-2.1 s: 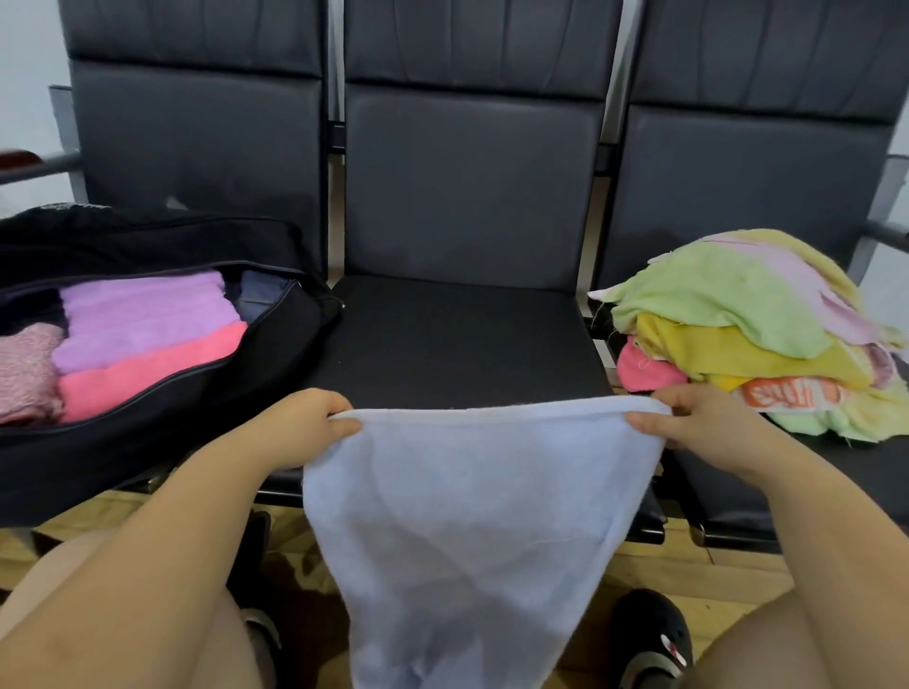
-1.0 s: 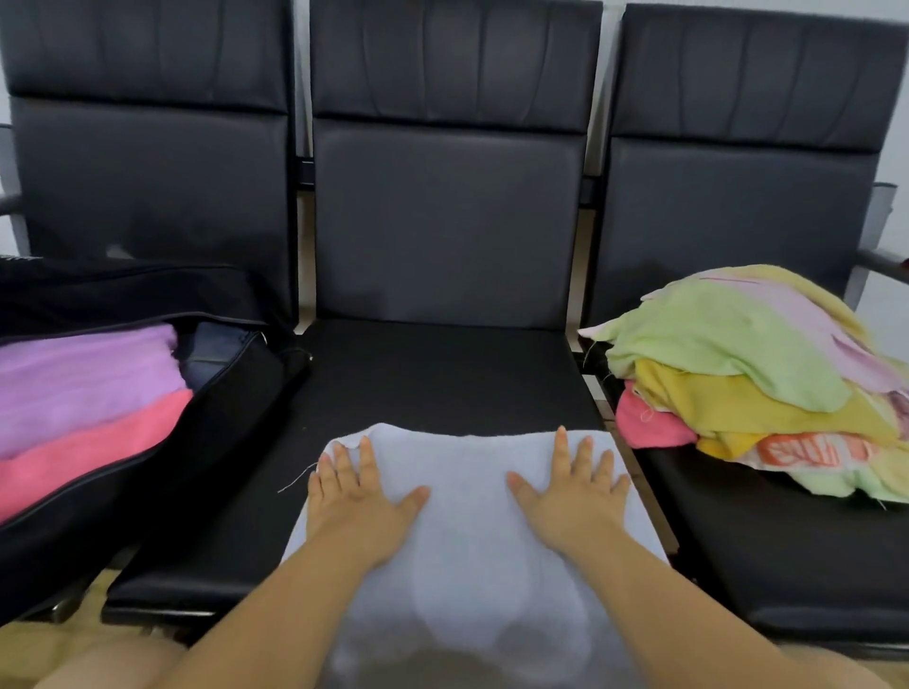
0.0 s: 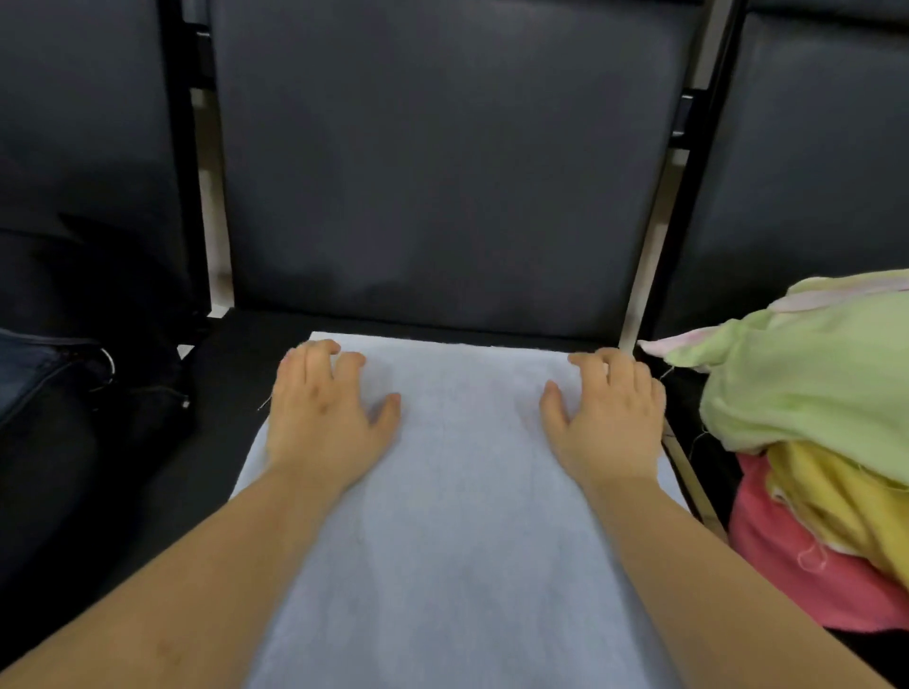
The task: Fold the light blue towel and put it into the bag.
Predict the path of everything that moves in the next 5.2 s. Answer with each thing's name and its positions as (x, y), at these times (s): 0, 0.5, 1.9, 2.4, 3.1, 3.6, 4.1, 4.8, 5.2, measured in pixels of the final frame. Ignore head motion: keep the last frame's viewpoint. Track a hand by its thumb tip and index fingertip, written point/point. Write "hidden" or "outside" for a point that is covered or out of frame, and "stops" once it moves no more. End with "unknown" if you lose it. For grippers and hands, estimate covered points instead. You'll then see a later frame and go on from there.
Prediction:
light blue towel: (466, 519) (475, 587) outside hidden outside outside outside outside outside
left hand: (393, 387)/(357, 367) (341, 522)/(344, 452) outside unknown
right hand: (547, 378)/(570, 364) (569, 521)/(587, 432) outside unknown

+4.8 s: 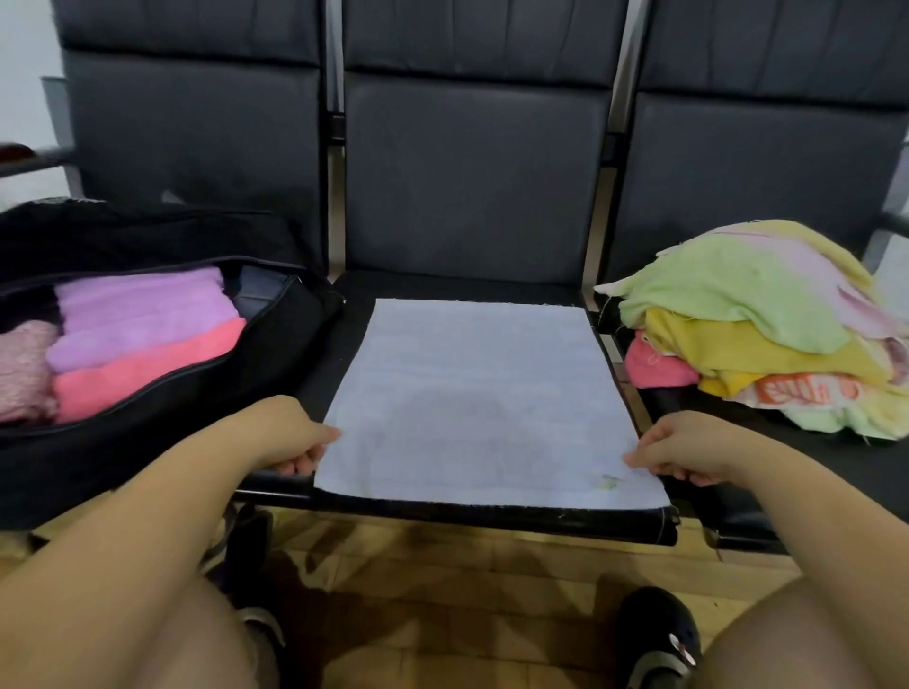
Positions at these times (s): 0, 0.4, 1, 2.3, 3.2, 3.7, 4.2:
light blue towel: (486, 409) (489, 408) (481, 401) (486, 345) (475, 394) (474, 398) (478, 445)
left hand: (335, 433)/(313, 460) (338, 463)/(320, 482) (316, 421)/(318, 426) (250, 234)/(277, 213) (325, 240)/(338, 233) (320, 260)/(332, 253) (319, 518)/(327, 508)
right hand: (621, 464)/(649, 472) (628, 492)/(661, 490) (625, 434)/(650, 447) (733, 233)/(712, 234) (625, 264)/(615, 244) (641, 305)/(622, 289) (654, 452)/(633, 451)

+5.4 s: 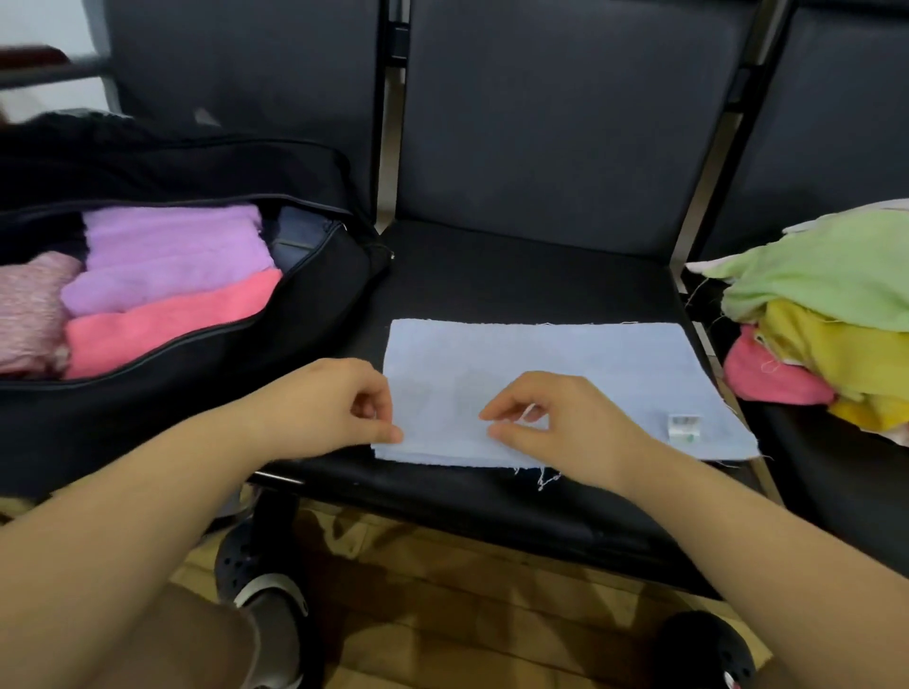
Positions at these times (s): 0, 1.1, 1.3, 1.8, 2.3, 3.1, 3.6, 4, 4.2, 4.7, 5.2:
light blue towel: (547, 372) (491, 443) (491, 453) (593, 401) (591, 423) (608, 440) (598, 417) (589, 406) (582, 410) (595, 456) (543, 514)
left hand: (405, 440)/(386, 429) (329, 431)/(325, 415) (350, 372)/(354, 378) (509, 255)/(526, 249) (532, 366)/(520, 334) (525, 470)/(527, 439) (530, 361)/(511, 387) (531, 327)/(508, 345) (532, 346)/(494, 352) (569, 416)/(511, 407) (535, 451)/(486, 408)
right hand: (489, 427)/(476, 418) (419, 432)/(478, 442) (501, 441)/(524, 439) (679, 376)/(685, 389) (691, 419)/(709, 429) (624, 496)/(621, 446) (649, 480)/(645, 424) (645, 374)/(663, 389) (642, 370)/(647, 369) (605, 392)/(625, 424) (543, 506)/(571, 472)

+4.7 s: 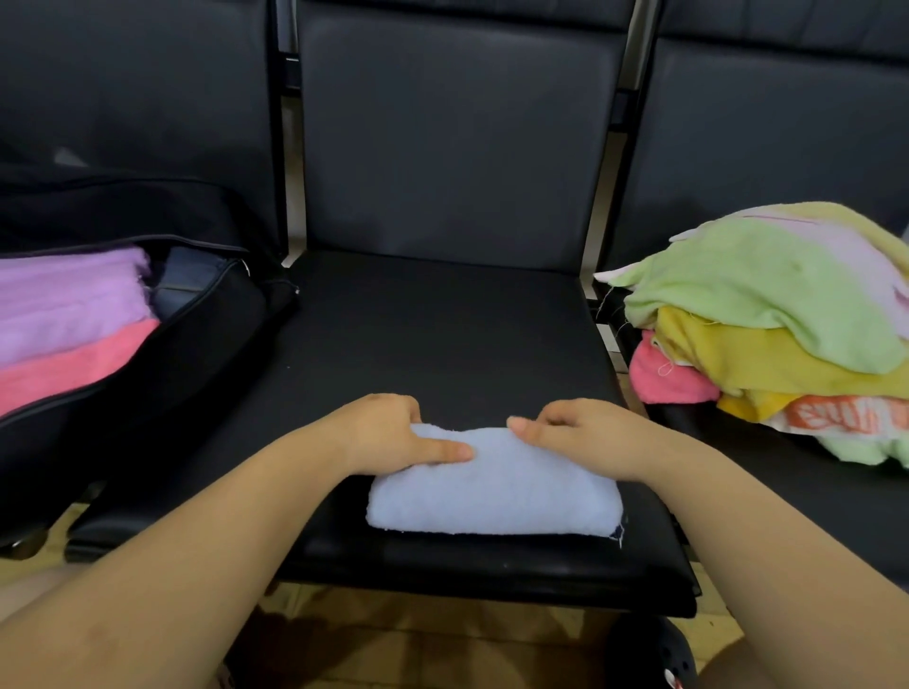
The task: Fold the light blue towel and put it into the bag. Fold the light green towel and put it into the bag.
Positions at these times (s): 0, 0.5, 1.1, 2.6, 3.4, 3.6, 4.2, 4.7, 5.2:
light blue towel: (494, 486) (432, 550) (257, 461) outside outside outside outside stops
black duffel bag: (121, 341) (121, 341) (121, 341) outside outside outside outside outside outside
left hand: (473, 445)/(420, 440) (422, 494)/(366, 456) (189, 485)/(185, 377) outside outside outside outside (211, 283)/(214, 261) (650, 324)/(637, 296)
right hand: (503, 418)/(531, 445) (438, 550)/(475, 505) (304, 443)/(342, 406) outside outside outside outside (289, 306)/(309, 261) (695, 318)/(711, 281)

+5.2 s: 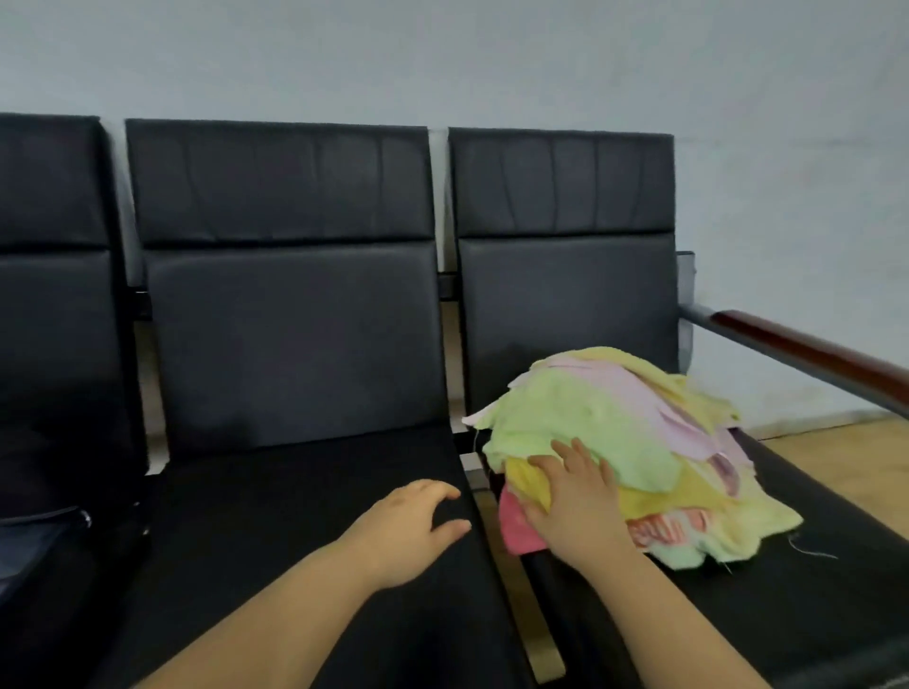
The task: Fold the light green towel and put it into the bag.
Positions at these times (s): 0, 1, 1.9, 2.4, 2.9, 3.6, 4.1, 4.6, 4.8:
light green towel: (575, 423) (470, 467) (368, 602) (308, 688) outside outside (417, 657) outside (377, 686)
left hand: (472, 515)/(467, 479) (537, 449)/(540, 437) (316, 561)/(332, 562) (151, 650)/(153, 677) outside outside outside outside outside
right hand: (518, 487)/(526, 445) (550, 441)/(549, 444) (383, 539)/(407, 532) outside/(347, 654) outside (282, 681)/outside (426, 588)/(398, 628) (528, 592)/(524, 621) (520, 602)/(504, 633)

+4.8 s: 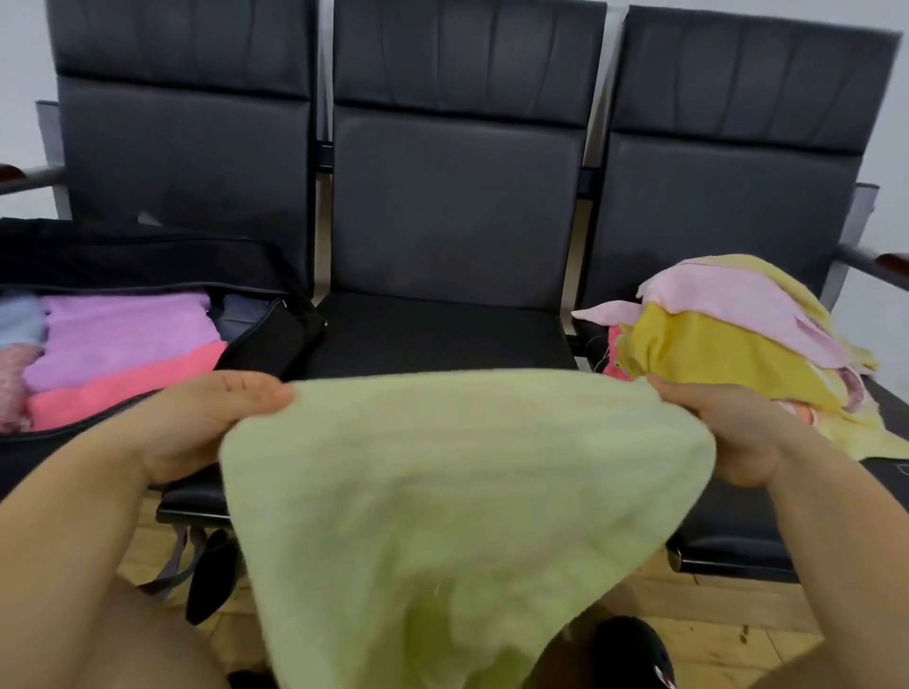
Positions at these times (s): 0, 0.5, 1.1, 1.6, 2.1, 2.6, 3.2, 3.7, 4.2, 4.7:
light green towel: (454, 504) (463, 480) (454, 439) (456, 399) (461, 413) (452, 439) (456, 464) (462, 486) (479, 440) (469, 439)
left hand: (301, 411)/(294, 430) (321, 366)/(322, 387) (405, 375)/(373, 337) (415, 331)/(391, 302) (410, 350)/(395, 343) (320, 420)/(302, 400) (334, 418)/(320, 429) (300, 458)/(318, 431) (269, 305)/(309, 333) (318, 300)/(321, 324)
right hand: (640, 386)/(622, 404) (612, 368)/(607, 381) (510, 380)/(539, 339) (507, 331)/(529, 304) (508, 358)/(515, 340) (557, 417)/(575, 403) (584, 432)/(589, 436) (604, 475)/(589, 440) (676, 339)/(641, 364) (634, 324)/(632, 341)

